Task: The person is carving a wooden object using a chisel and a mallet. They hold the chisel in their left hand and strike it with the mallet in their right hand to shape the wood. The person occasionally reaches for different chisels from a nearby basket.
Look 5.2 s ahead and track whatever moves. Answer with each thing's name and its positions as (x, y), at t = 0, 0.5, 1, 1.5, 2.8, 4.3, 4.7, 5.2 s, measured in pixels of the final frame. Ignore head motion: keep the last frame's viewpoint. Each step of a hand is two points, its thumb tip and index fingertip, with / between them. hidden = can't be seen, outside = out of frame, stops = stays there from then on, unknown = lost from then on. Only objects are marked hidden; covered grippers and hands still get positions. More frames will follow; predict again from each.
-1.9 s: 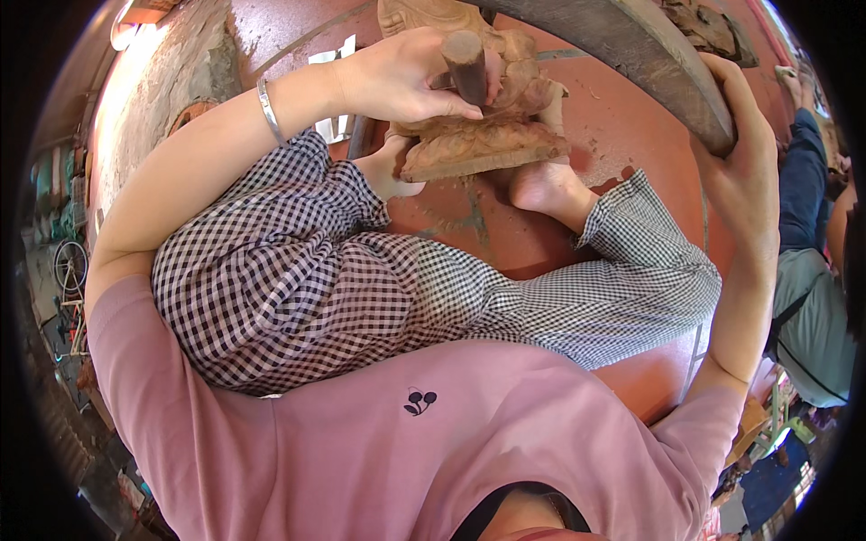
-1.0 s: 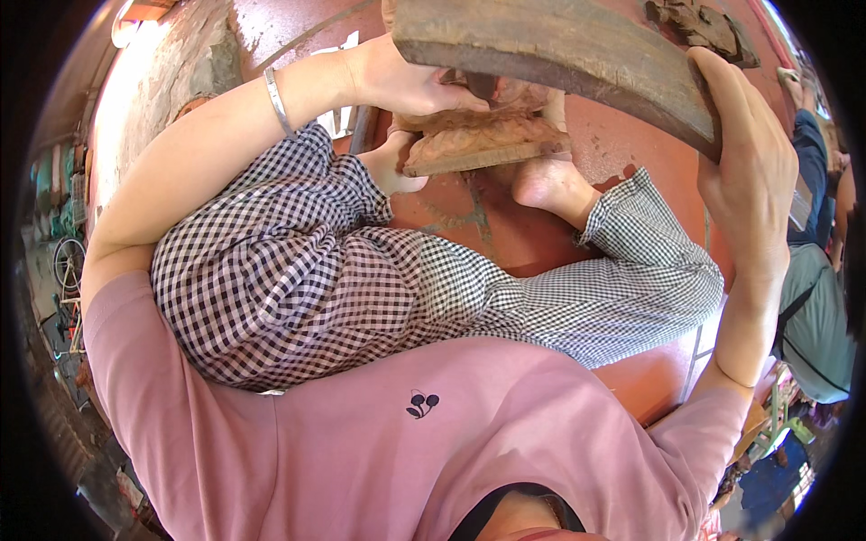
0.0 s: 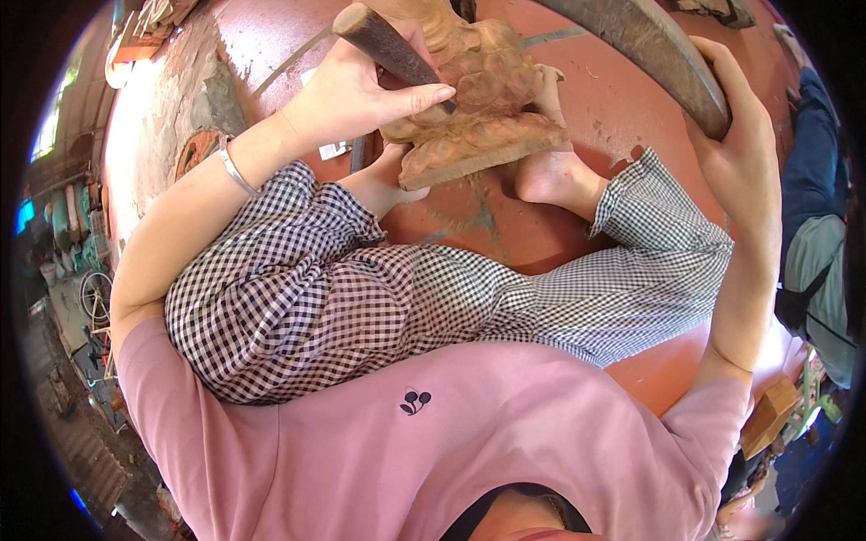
flat wooden mallet bar: (649, 47) (677, 86) (642, 86) (697, 94) (688, 91) (562, 93) (610, 72) (663, 97)
wooden-handled chisel: (399, 57) (436, 64) (452, 73) (454, 70) (449, 59) hidden (438, 123) (476, 27)
left hand: (437, 97)/(429, 81) (458, 109)/(453, 88) (459, 105)/(455, 83) (473, 106)/(480, 59) (456, 107)/(461, 78) (419, 131)/(431, 100) (448, 128)/(463, 98) (487, 72)/(483, 49)
right hand: (687, 108)/(683, 42) (672, 121)/(684, 70) (684, 131)/(692, 70) (672, 125)/(685, 65) (674, 111)/(680, 55) (668, 132)/(657, 71) (656, 126)/(652, 71) (647, 103)/(661, 70)

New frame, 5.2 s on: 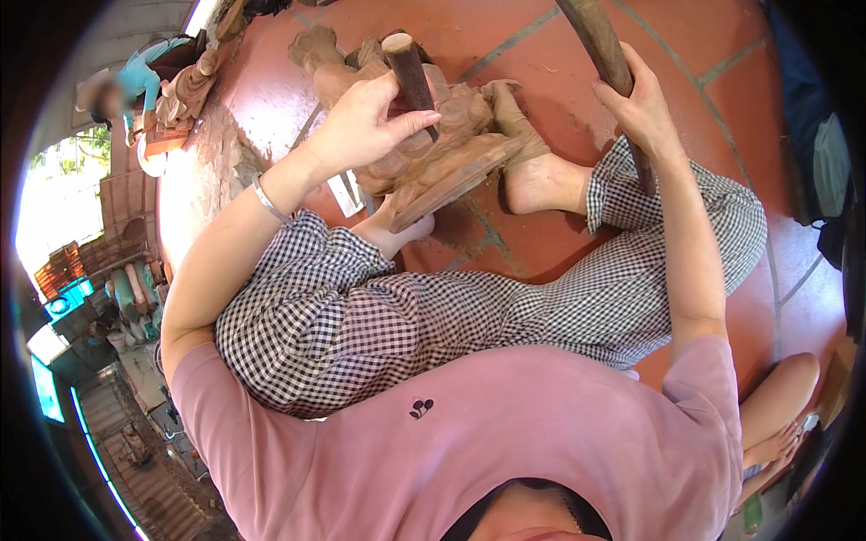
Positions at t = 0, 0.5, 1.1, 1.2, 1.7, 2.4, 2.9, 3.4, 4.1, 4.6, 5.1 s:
flat wooden mallet bar: (612, 70) (584, 31) (536, 56) (534, 61) (570, 74) (578, 105) (591, 103) (599, 112) (603, 107) (590, 112) (585, 125)
wooden-handled chisel: (413, 84) (405, 84) (395, 100) (398, 101) (221, 98) (255, 279) (264, 288) hidden hidden hidden hidden
dark-handled narrow chisel: hidden hidden hidden hidden hidden hidden hidden hidden (254, 297) (255, 268) (187, 238)
left hand: (432, 118)/(427, 99) (423, 122)/(410, 104) (415, 137)/(409, 117) (409, 141)/(404, 120) (240, 95)/(241, 97) (260, 287)/(258, 288) (271, 298)/(272, 302) (271, 270)/(274, 279) (266, 281)/(269, 286) (262, 257)/(263, 268) (234, 189)/(231, 192)
right hand: (596, 83)/(600, 45) (565, 53)/(570, 9) (579, 87)/(566, 38) (581, 89)/(568, 38) (583, 87)/(582, 59) (598, 130)/(602, 106) (604, 127)/(608, 104) (608, 130)/(611, 105) (610, 129)/(615, 105) (602, 135)/(605, 106) (590, 144)/(596, 116)

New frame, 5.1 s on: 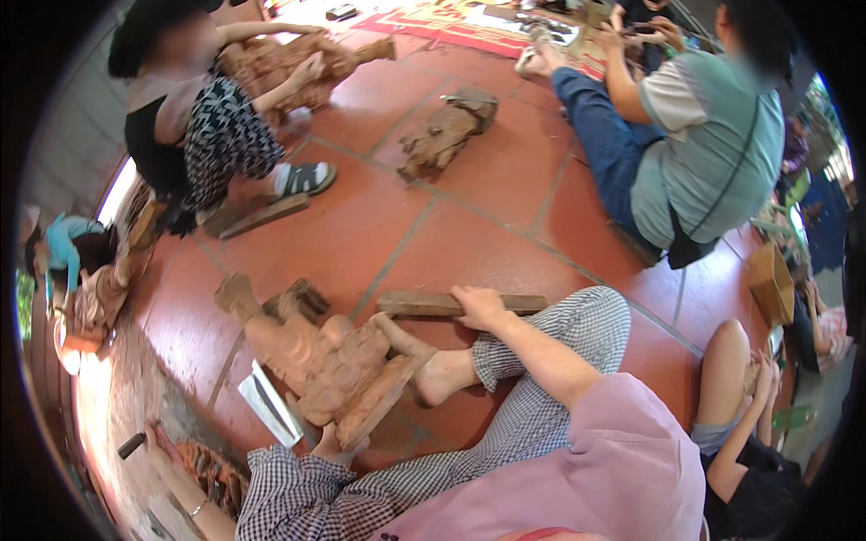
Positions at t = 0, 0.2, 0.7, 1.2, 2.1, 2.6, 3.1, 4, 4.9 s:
flat wooden mallet bar: (453, 304) (471, 306) (489, 306) (472, 308) (458, 299) (421, 315) stops
dark-handled narrow chisel: (135, 444) (154, 336) (296, 343) (285, 332) (192, 352) (170, 350) (171, 364) (174, 401) (346, 360)
dark smooth wooden mallet bar: hidden hidden hidden hidden hidden hidden hidden (138, 380) (514, 251)
left hand: (175, 404)/(171, 406) (205, 348)/(194, 348) (340, 354)/(327, 351) (327, 342)/(316, 338) (225, 326)/(220, 310) (193, 352)/(201, 347) (317, 425)/(306, 430) (183, 393)/(157, 380) (348, 361)/(359, 362)
right hand: (461, 318)/(459, 295) (457, 321)/(456, 298) (450, 319)/(448, 299) (457, 320)/(455, 297) (456, 292)/(462, 275) (456, 259)/(456, 252) (353, 273)/(353, 267) (294, 378)/(269, 342) (517, 272)/(529, 250)

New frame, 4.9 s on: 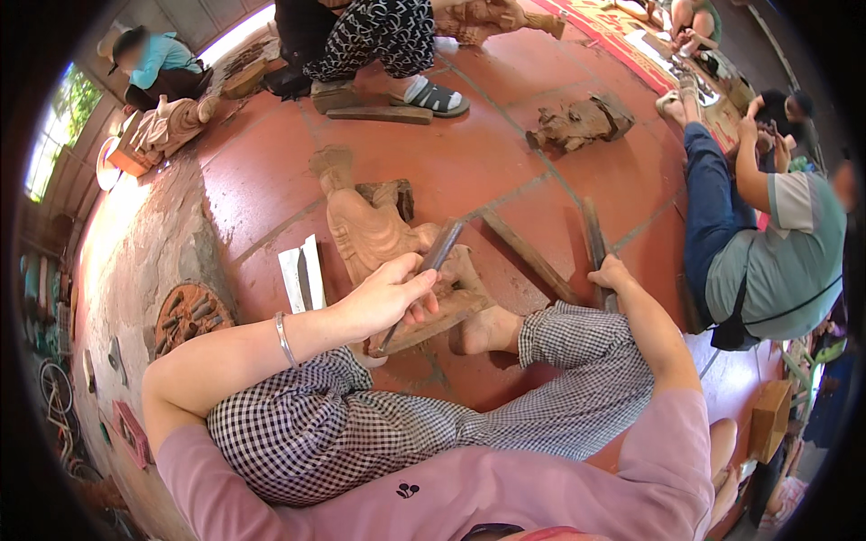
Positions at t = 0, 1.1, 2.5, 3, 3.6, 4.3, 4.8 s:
flat wooden mallet bar: (528, 254) (528, 254) (546, 237) (553, 243) (566, 238) stops
dark-handled narrow chisel: (428, 270) (408, 203) (414, 224) (420, 232) (431, 233) (432, 235) (438, 237)
dark smooth wooden mallet bar: (598, 254) (563, 260) (561, 273) stops
left hand: (432, 271)/(437, 278) (428, 228)/(417, 219) (430, 255)/(414, 246) (433, 261)/(422, 248) (435, 261)/(423, 249) (436, 263)/(422, 249) (440, 265)/(429, 251)
right hand: (589, 275)/(606, 262) (526, 260)/(547, 226) (532, 238)/(537, 212) (543, 207)/(553, 157) (560, 203)/(567, 172) (567, 225)/(568, 189) (569, 198)/(586, 166)

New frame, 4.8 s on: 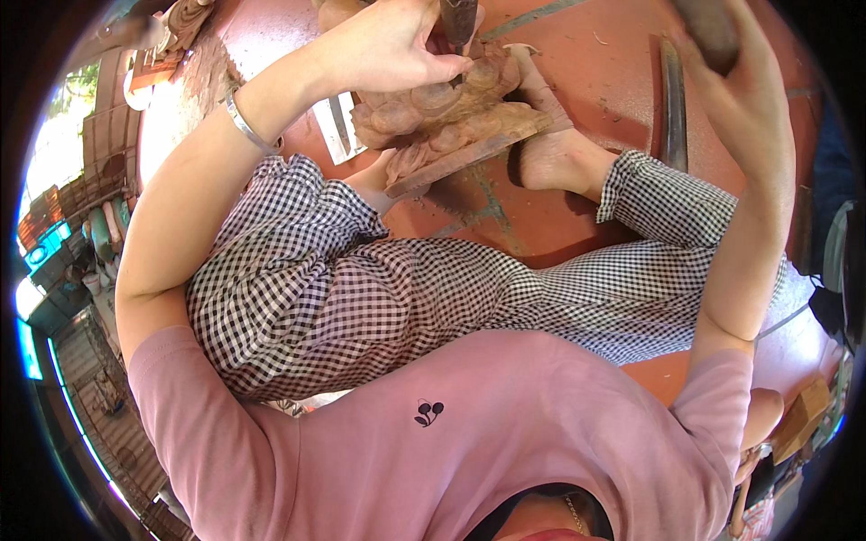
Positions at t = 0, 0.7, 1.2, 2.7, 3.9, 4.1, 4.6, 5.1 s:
flat wooden mallet bar: (708, 32) (733, 39) (729, 41) (669, 52) (714, 66) (720, 64) (623, 28) (694, 45)
dark-handled narrow chisel: (459, 24) (480, 25) (466, 22) (479, 18) (462, 11) (488, 16) (512, 63) (520, 52)
left hand: (468, 65)/(447, 46) (484, 67)/(464, 48) (473, 61)/(459, 47) (470, 70)/(458, 47) (465, 64)/(455, 47) (467, 70)/(456, 52) (469, 85)/(492, 59) (474, 84)/(482, 64)

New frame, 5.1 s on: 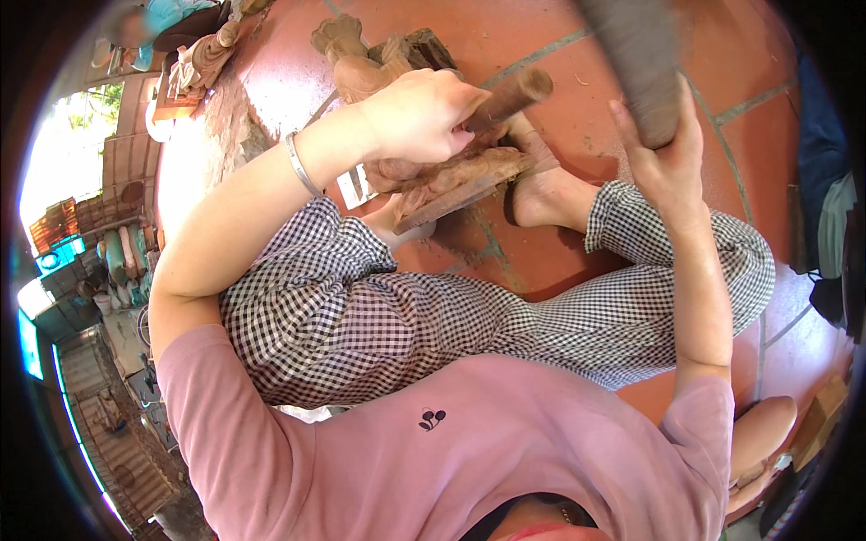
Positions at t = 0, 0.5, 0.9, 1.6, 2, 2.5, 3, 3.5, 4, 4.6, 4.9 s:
flat wooden mallet bar: (643, 70) (619, 49) (634, 61) (644, 52) (704, 97) (718, 115) (725, 120) (723, 116) (727, 116) stops
dark-handled narrow chisel: (501, 104) (399, 45) (386, 40) (367, 24) (216, 168) (249, 273) (265, 272) (263, 285) hidden hidden hidden
left hand: (463, 135)/(469, 117) (443, 93)/(436, 82) (423, 63)/(424, 65) (410, 43)/(409, 43) (238, 158)/(242, 161) (261, 255)/(269, 258) (273, 269)/(274, 270) (270, 284)/(278, 293) (256, 284)/(262, 281) (261, 290)/(261, 300) (267, 272)/(266, 275)
right hand: (622, 115)/(631, 57) (607, 96)/(625, 50) (612, 95)/(626, 60) (623, 86)/(634, 60) (687, 80)/(697, 76) (709, 90)/(712, 97) (718, 95)/(716, 104) (714, 91)/(714, 101) (719, 94)/(716, 102) stops

